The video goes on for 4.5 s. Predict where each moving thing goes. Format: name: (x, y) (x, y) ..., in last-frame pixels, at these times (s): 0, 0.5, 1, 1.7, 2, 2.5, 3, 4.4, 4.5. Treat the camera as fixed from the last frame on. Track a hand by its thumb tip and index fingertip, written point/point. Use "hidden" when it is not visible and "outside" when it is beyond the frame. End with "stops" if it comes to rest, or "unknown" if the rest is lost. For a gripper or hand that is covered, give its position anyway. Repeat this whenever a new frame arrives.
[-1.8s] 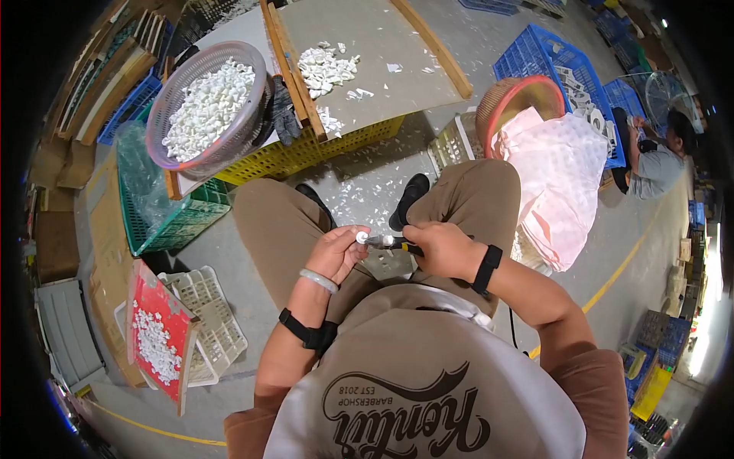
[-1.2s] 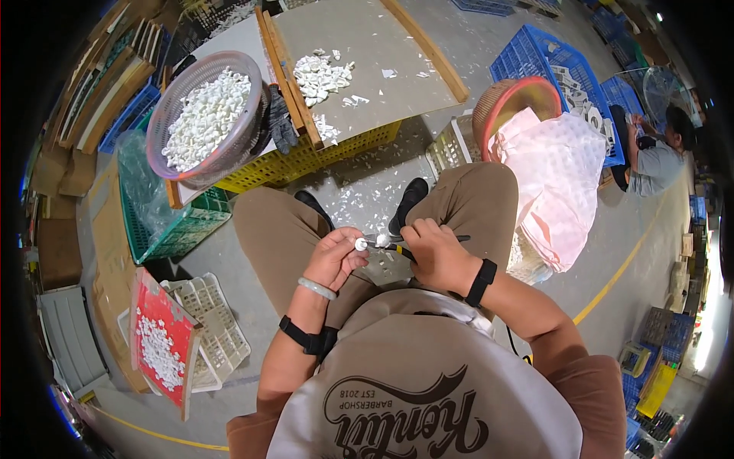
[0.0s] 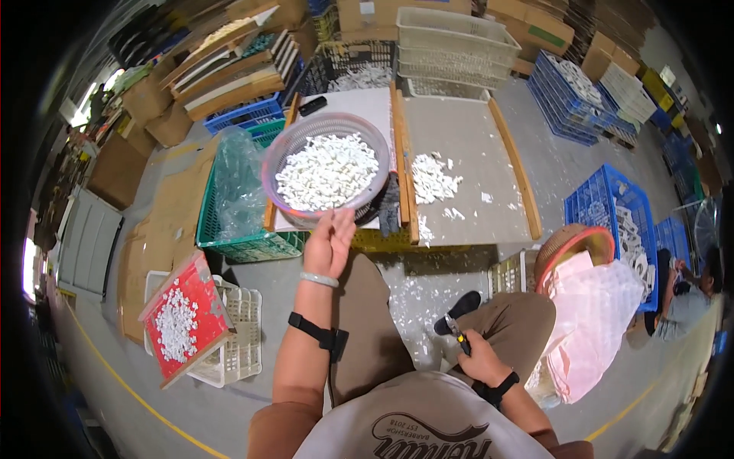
black and yellow pliers: (460, 336) (469, 288) (449, 237) (447, 225) (456, 267) (454, 309) (455, 332) (456, 349) (457, 349)
small white ceramic piece: hidden hidden hidden (432, 209) (439, 252) (422, 267) (422, 298) (428, 326) (428, 326)
left hand: (329, 216)/(336, 208) (405, 292)/(416, 287) (413, 294)/(420, 292) (414, 281)/(420, 281) (412, 259)/(419, 257) (414, 266)/(422, 261) (415, 296)/(422, 289) (422, 321)/(429, 319) unknown
right hand: (461, 353)/(463, 338) (464, 300)/(463, 303) (451, 252)/(448, 247) (451, 239)/(449, 230) (463, 283)/(451, 264) (465, 327)/(452, 314) (460, 352)/(451, 342) (463, 368)/(454, 358) (463, 369)/(454, 358)

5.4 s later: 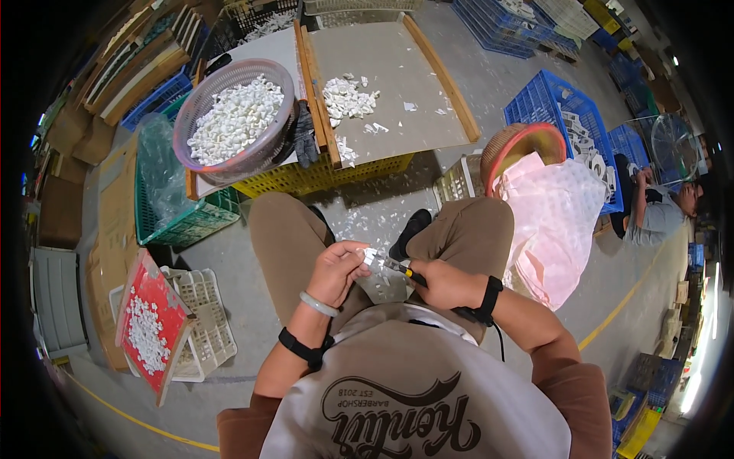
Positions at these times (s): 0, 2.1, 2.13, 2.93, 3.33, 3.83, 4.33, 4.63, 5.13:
black and yellow pliers: (407, 271) (404, 271) (404, 271) (404, 270) (415, 258) (422, 248) (409, 223) (400, 201) (407, 206)
small white ceramic piece: (369, 256) (367, 257) (367, 258) (367, 260) (340, 244) (266, 232) hidden hidden hidden
left hand: (360, 252)/(367, 249) (360, 252)/(367, 249) (361, 253)/(367, 250) (362, 258)/(368, 251) (325, 241)/(335, 232) (258, 237)/(260, 230) (251, 238)/(257, 233) (266, 209)/(275, 199) (370, 229)/(376, 227)
right hand: (414, 286)/(413, 279) (415, 284)/(415, 275) (415, 285)/(416, 276) (424, 286)/(421, 276) (422, 277)/(415, 267) (426, 274)/(417, 265) (408, 244)/(405, 240) (402, 211)/(394, 208) (402, 223)/(398, 219)

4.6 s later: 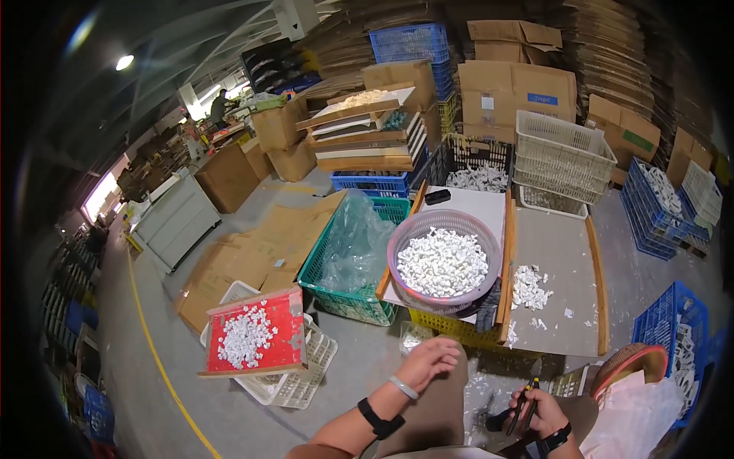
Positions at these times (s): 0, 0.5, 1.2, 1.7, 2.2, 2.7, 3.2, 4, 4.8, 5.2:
black and yellow pliers: (531, 388) (531, 393) (532, 339) (527, 326) (526, 377) (509, 406) (524, 420) (501, 439) (505, 438) (507, 437)
small white ceramic piece: hidden hidden hidden (521, 302) (513, 351) (493, 375) (486, 399) (489, 411) stops
left hand: (443, 349)/(452, 345) (495, 397)/(499, 397) (491, 387)/(494, 390) (490, 382)/(491, 387) (499, 360)/(504, 361) (493, 378)/(498, 371) (482, 396)/(491, 392) (484, 409)/(492, 404) stops
right hand: (528, 396)/(524, 391) (521, 404)/(520, 399) (532, 347)/(523, 349) (528, 332)/(519, 335) (527, 389)/(520, 391) (507, 421)/(506, 418) (516, 443)/(516, 431) (498, 458)/(497, 442) (503, 451)/(506, 441) (507, 449)/(511, 440)

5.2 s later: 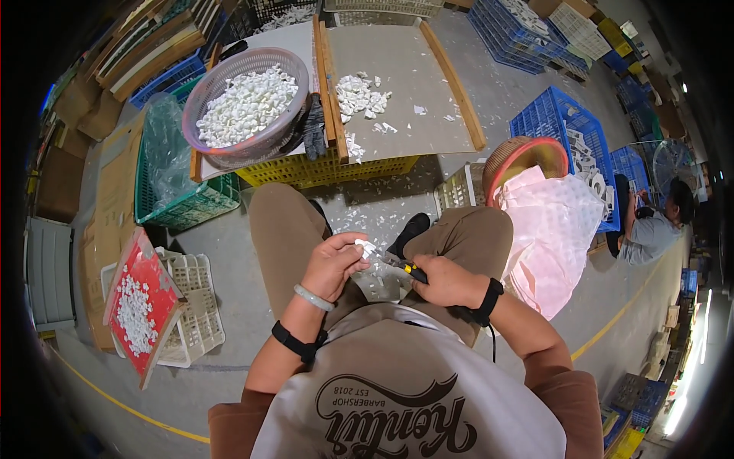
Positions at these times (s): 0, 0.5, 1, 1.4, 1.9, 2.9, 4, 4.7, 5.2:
right hand: (416, 282)/(415, 269) (416, 282)/(419, 273) (422, 282)/(418, 265) (417, 278)/(418, 266) (416, 296)/(406, 284) (417, 299)/(409, 292) (423, 292)/(420, 276) (424, 288)/(421, 272) (424, 287)/(419, 266)

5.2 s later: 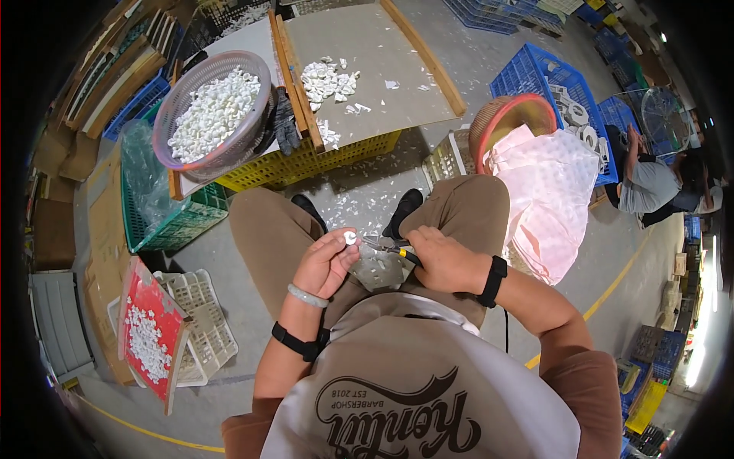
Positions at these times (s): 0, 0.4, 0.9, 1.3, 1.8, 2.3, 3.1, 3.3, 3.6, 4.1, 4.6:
black and yellow pliers: (401, 249) (399, 252) (399, 254) (411, 253) (393, 263) (407, 258) stops
small white ceramic piece: (350, 238) (357, 241) (358, 244) (361, 236) (353, 245) (364, 238) (369, 242) stops
left hand: (340, 237)/(352, 232) (348, 236)/(361, 237) (350, 237)/(362, 241) (356, 242)/(361, 228) (345, 245)/(349, 238) (353, 240)/(360, 232) (359, 244)/(365, 237) stops
right hand: (422, 267)/(413, 246) (425, 263)/(409, 238) (420, 265)/(415, 247) (426, 272)/(423, 256) (408, 285)/(398, 269) (424, 277)/(414, 248) (421, 277)/(416, 258) (423, 275)/(421, 257) (425, 273)/(423, 259) (425, 276)/(420, 254) (419, 278)/(418, 266)

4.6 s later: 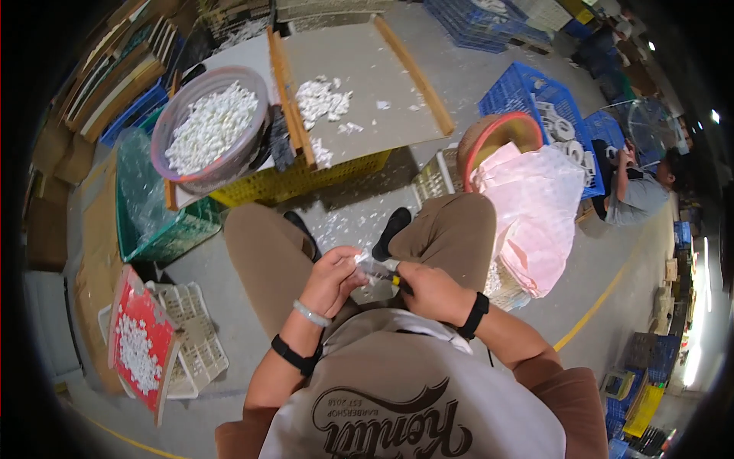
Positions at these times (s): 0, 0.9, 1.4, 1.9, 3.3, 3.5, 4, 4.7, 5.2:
black and yellow pliers: (395, 278) (386, 277) (390, 272) (390, 271) (398, 208) (386, 176) (345, 154) (340, 147) (364, 239)
small white ceramic piece: (360, 258) (341, 257) (350, 255) (342, 253) hidden hidden hidden hidden hidden
small white ceramic piece: hidden hidden hidden hidden hidden hidden (331, 119) (330, 119) (332, 211)
left hand: (352, 258)/(358, 256) (335, 256)/(341, 252) (340, 253)/(350, 248) (334, 251)/(342, 246) (327, 233)/(335, 226) (320, 236)/(329, 230) (324, 228)/(332, 226) (320, 217)/(329, 219) (329, 209)/(338, 212)
right hand: (407, 292)/(405, 281) (401, 298)/(395, 281) (407, 290)/(396, 265) (403, 289)/(398, 274) (399, 232)/(396, 229) (383, 194)/(381, 191) (347, 163)/(339, 164) (343, 160)/(340, 161) (380, 253)/(364, 253)

